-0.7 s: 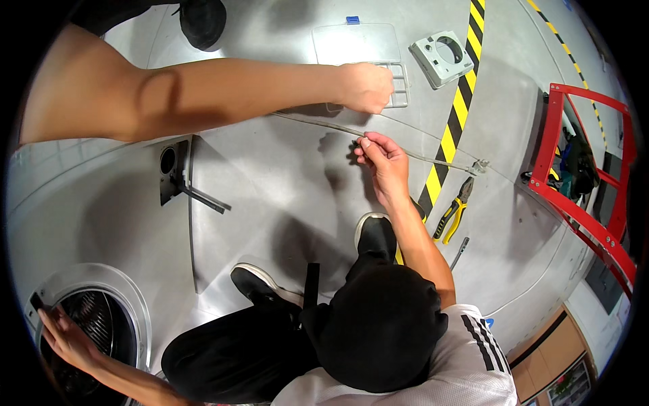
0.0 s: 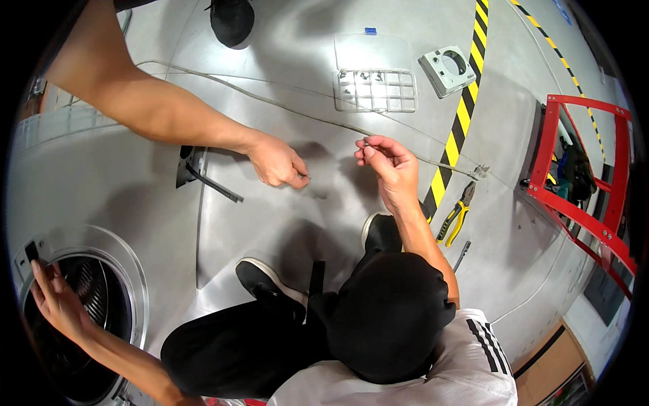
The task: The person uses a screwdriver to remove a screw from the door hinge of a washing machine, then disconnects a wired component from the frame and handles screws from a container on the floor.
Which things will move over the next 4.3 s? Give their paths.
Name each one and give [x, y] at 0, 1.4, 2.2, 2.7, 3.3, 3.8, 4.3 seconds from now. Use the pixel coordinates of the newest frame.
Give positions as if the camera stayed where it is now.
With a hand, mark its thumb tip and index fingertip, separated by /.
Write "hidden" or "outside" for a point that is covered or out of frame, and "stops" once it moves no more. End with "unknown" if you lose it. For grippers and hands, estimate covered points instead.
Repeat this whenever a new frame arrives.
small metal screw: [366, 142] hidden [343, 171] [346, 167] [345, 159] stops
right hand: [369, 150]/[368, 139] [350, 169]/[346, 163] [348, 175]/[346, 169] [351, 170]/[346, 165] [347, 164]/[345, 160] stops

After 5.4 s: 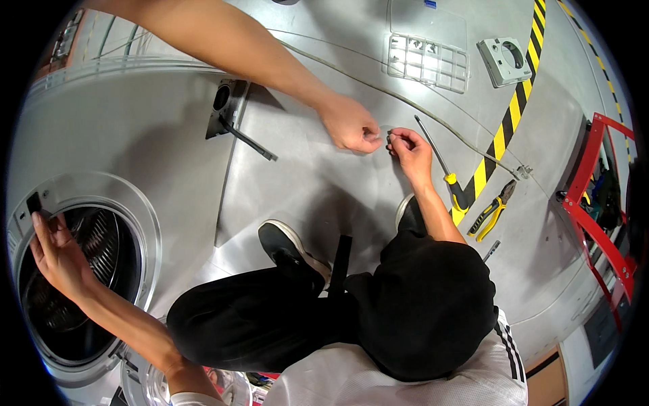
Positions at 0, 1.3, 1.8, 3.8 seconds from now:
left hand: [39, 224]/[40, 211] [40, 225]/[40, 212] [38, 229]/[38, 215] [49, 200]/[47, 196]

